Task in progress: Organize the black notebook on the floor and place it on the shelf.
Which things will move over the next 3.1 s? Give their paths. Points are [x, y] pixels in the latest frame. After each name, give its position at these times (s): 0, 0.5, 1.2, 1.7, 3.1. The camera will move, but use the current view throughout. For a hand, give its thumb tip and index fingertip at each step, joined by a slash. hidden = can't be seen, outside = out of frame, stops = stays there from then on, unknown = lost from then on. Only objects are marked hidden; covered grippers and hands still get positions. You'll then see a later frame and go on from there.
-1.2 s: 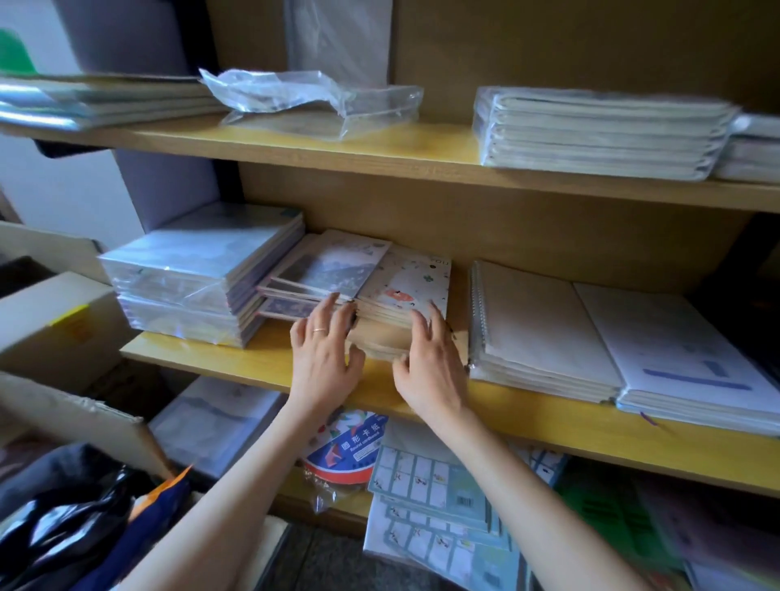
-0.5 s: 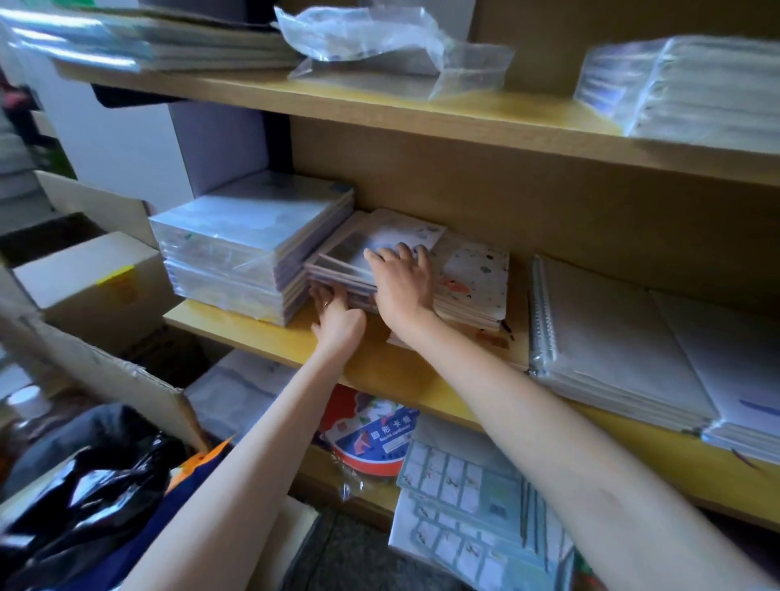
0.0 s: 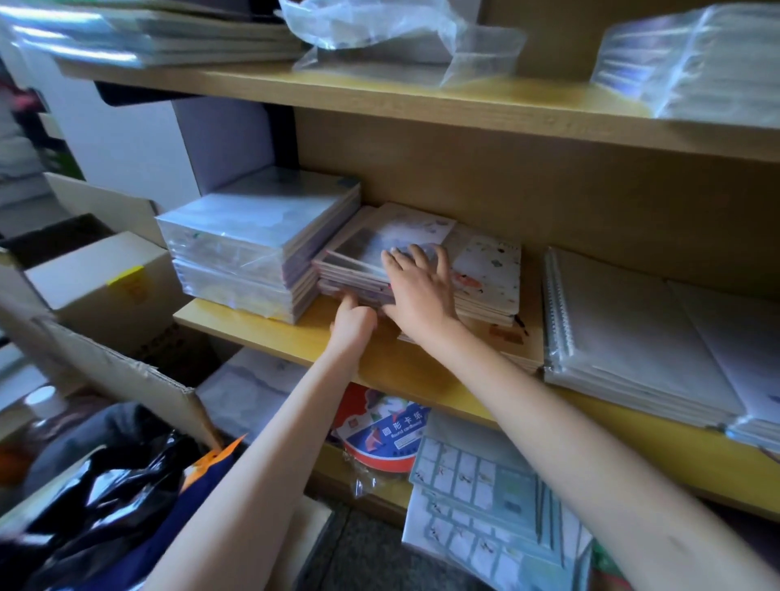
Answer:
left hand: [379, 323]/[363, 288] [370, 329]/[356, 285] [356, 292]/[323, 261] [366, 286]/[330, 259] [383, 311]/[353, 275]
right hand: [381, 294]/[384, 240] [425, 286]/[435, 242] [382, 279]/[402, 240] [399, 268]/[403, 257] [409, 267]/[399, 236]

